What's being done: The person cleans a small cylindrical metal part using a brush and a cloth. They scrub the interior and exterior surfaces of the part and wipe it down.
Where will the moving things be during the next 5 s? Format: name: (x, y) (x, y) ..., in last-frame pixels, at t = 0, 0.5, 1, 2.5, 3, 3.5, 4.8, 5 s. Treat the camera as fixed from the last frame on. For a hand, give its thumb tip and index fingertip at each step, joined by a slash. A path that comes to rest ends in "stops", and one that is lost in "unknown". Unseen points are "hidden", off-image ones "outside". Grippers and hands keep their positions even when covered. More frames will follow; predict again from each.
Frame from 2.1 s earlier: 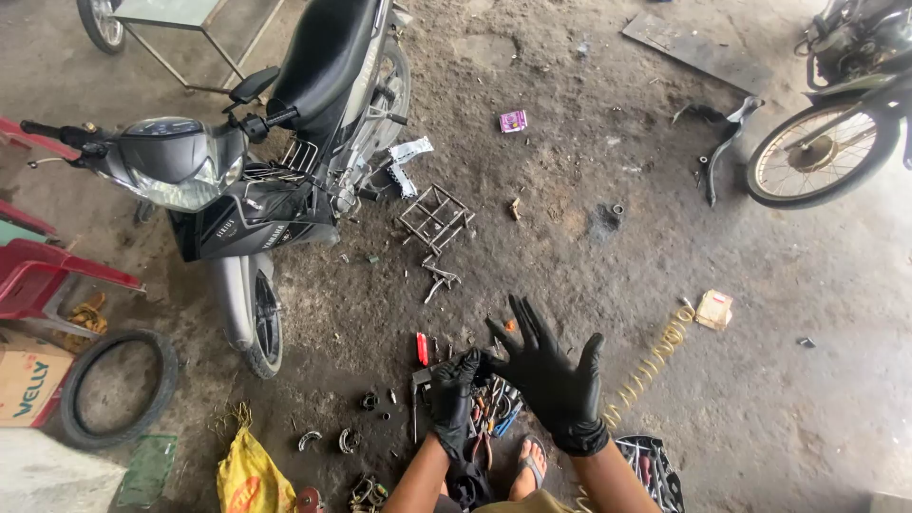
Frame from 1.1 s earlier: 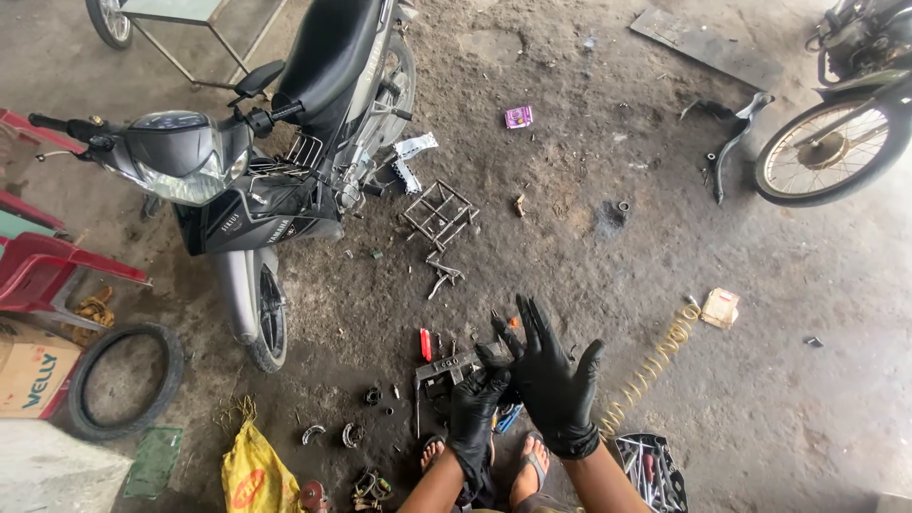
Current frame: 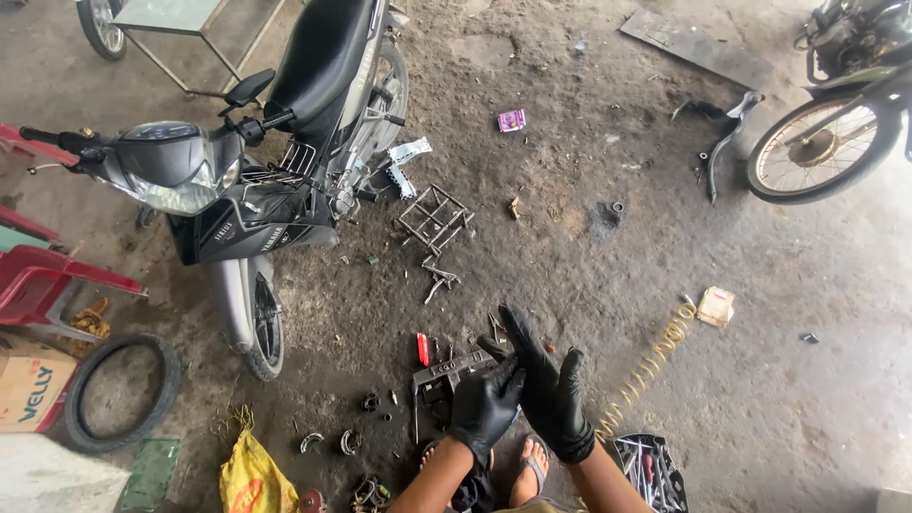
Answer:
left hand: (518, 374)/(514, 351) (517, 383)/(500, 372) (505, 405)/(506, 395) (526, 388)/(526, 381) (538, 408)/(532, 383) (526, 452)/(526, 442) (487, 449)/(484, 431) (469, 431)/(467, 412)
right hand: (580, 354)/(511, 315) (576, 359)/(513, 320) (559, 366)/(509, 330) (527, 357)/(513, 339) (532, 337)/(540, 321) (522, 388)/(505, 380) (478, 413)/(456, 401) (473, 420)/(447, 414)

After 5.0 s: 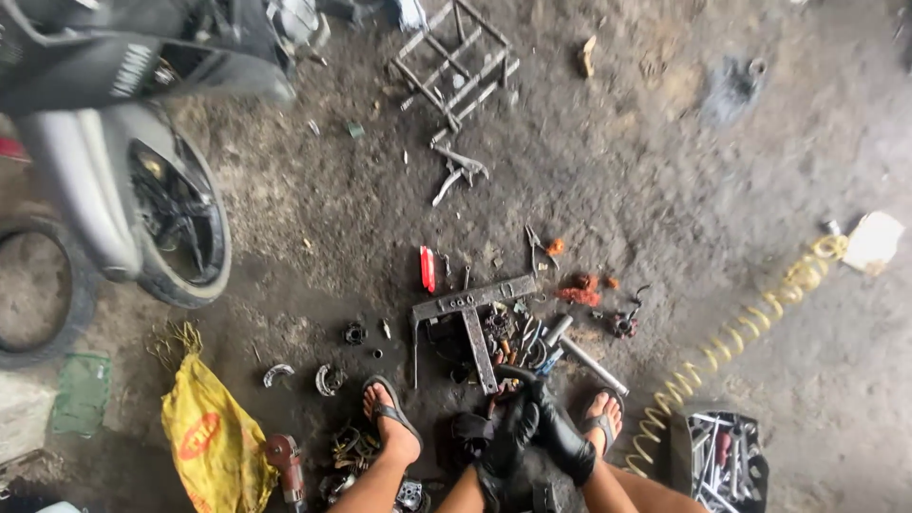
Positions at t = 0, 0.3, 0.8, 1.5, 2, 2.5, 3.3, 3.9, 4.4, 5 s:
small metal stator with copper coils: (499, 321) (499, 321) (499, 321) (555, 408) (553, 436) (538, 436) stops
left hand: (520, 401)/(521, 378) (500, 396)/(499, 373) (473, 344)/(473, 330) (529, 360)/(532, 350) (532, 398)/(535, 383) (517, 405)/(520, 394) (520, 409)/(520, 400) (519, 410)/(520, 398) (522, 417)/(527, 408) (520, 415)/(526, 405)
right hand: (537, 377)/(502, 366) (485, 387)/(484, 365) (557, 385)/(558, 376) (530, 368)/(541, 367) (544, 389)/(548, 380) (533, 403)/(530, 393) (538, 408)/(539, 402) stops

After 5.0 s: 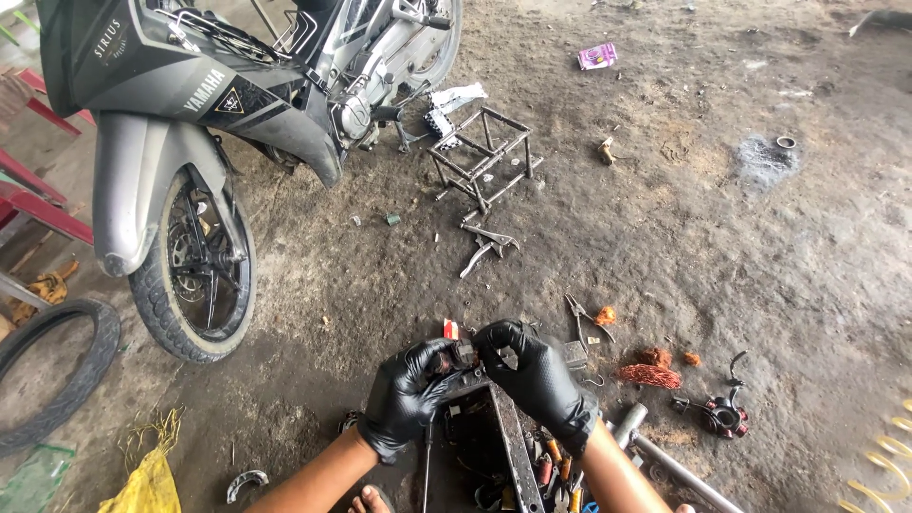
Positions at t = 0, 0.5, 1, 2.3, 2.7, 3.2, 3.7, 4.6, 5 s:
small metal stator with copper coils: (456, 359) (444, 369) (442, 369) (432, 397) (430, 398) (423, 397) (418, 384) (434, 376) (437, 381)
left hand: (454, 368)/(458, 342) (439, 378)/(452, 365) (430, 377)/(435, 360) (436, 348)/(428, 367) (437, 353)/(432, 370) (430, 358)/(427, 381) (435, 349)/(425, 369) (417, 335)/(429, 365) (412, 338)/(431, 366)
right hand: (485, 355)/(479, 340) (476, 371)/(470, 363) (466, 378)/(461, 381) (453, 397)/(447, 394) (439, 404)/(438, 403) (447, 404)/(447, 398) (478, 387)/(474, 381) (452, 383)/(450, 369) (458, 382)/(458, 371)

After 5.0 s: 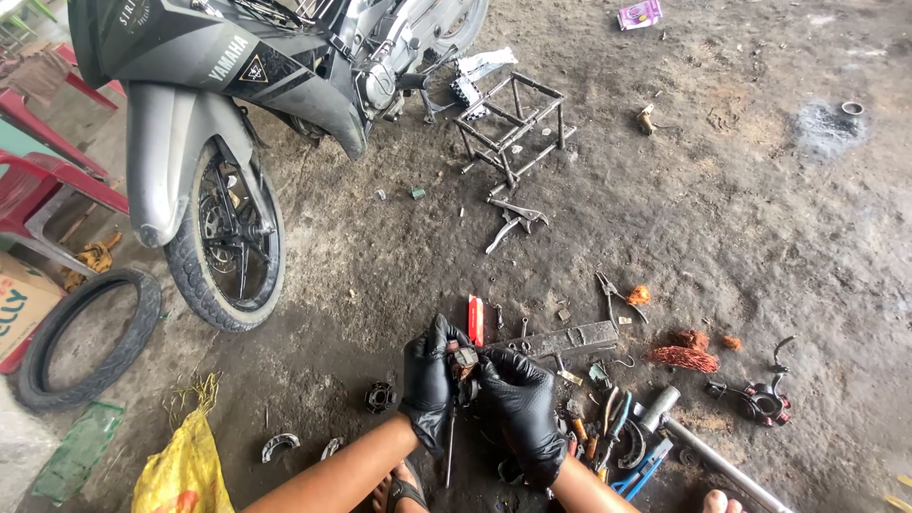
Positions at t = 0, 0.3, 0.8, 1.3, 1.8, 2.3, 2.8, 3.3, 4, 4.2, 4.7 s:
small metal stator with copper coils: (462, 362) (456, 357) (458, 377) (451, 389) (461, 374) (473, 375) (480, 374) (481, 365) (475, 349) (464, 343) (476, 372)
blue utility knife: (646, 469) (646, 469) (646, 469) (646, 469) (646, 469) (646, 469) (646, 469) (646, 469) (639, 474) (593, 426) (509, 447)
left hand: (436, 319)/(456, 347) (434, 312)/(453, 330) (455, 321)/(451, 313) (454, 328)/(449, 332) (466, 337)/(468, 335) (473, 331)/(487, 338) (485, 347)/(501, 356) (471, 348)/(483, 336) (481, 361)/(484, 326) (482, 369)/(481, 325) (513, 398)/(491, 344)
right hand: (484, 364)/(484, 352) (490, 355)/(481, 336) (504, 371)/(474, 354) (478, 399)/(463, 373) (497, 356)/(478, 344) (510, 331)/(541, 277) (596, 359)/(611, 350) (617, 466)/(619, 470) (631, 448)/(643, 471) (601, 413)/(609, 408) (552, 421)/(528, 362)

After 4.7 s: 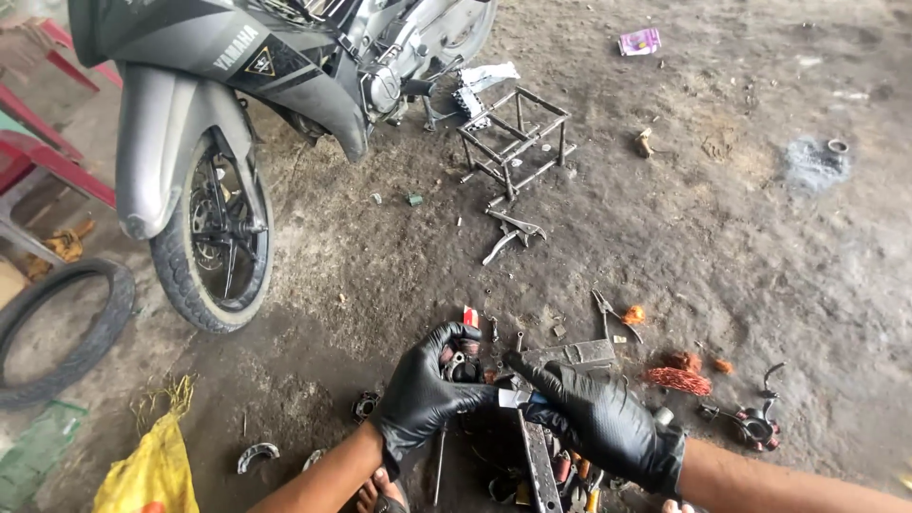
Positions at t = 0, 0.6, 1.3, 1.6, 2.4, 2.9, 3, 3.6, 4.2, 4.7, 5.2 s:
blue utility knife: (539, 402) (578, 364) (574, 351) (571, 355) (573, 357) (575, 356) (572, 360) (563, 361) (553, 356) (563, 352) (588, 365)
left hand: (500, 393)/(479, 340) (513, 403)/(493, 343) (513, 404)/(493, 356) (513, 402)/(493, 362) (511, 405)/(493, 365) (514, 399)/(495, 364) (515, 396)/(495, 362) (507, 386)/(488, 358) (504, 377)/(479, 350) (508, 390)/(489, 346) (512, 399)/(493, 345)
right hand: (535, 418)/(514, 360) (528, 407)/(505, 357) (534, 416)/(510, 382) (535, 411)/(506, 365) (535, 414)/(509, 379) (531, 407)/(516, 385) (527, 407)/(511, 375) (521, 399)/(501, 367) (515, 389)/(500, 360) (529, 378)/(511, 370) (536, 413)/(507, 360)

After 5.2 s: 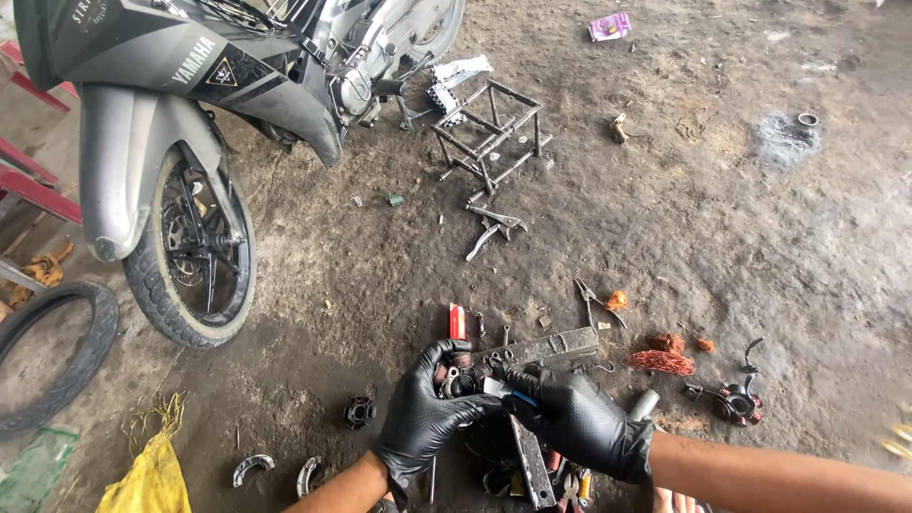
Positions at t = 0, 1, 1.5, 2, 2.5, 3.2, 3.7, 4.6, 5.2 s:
right hand: (521, 416)/(490, 364) (515, 408)/(488, 368) (512, 408)/(489, 369) (509, 404)/(485, 369) (514, 409)/(490, 371) (512, 408)/(489, 372) (511, 405)/(484, 369) (511, 396)/(485, 378) (514, 417)/(514, 403)

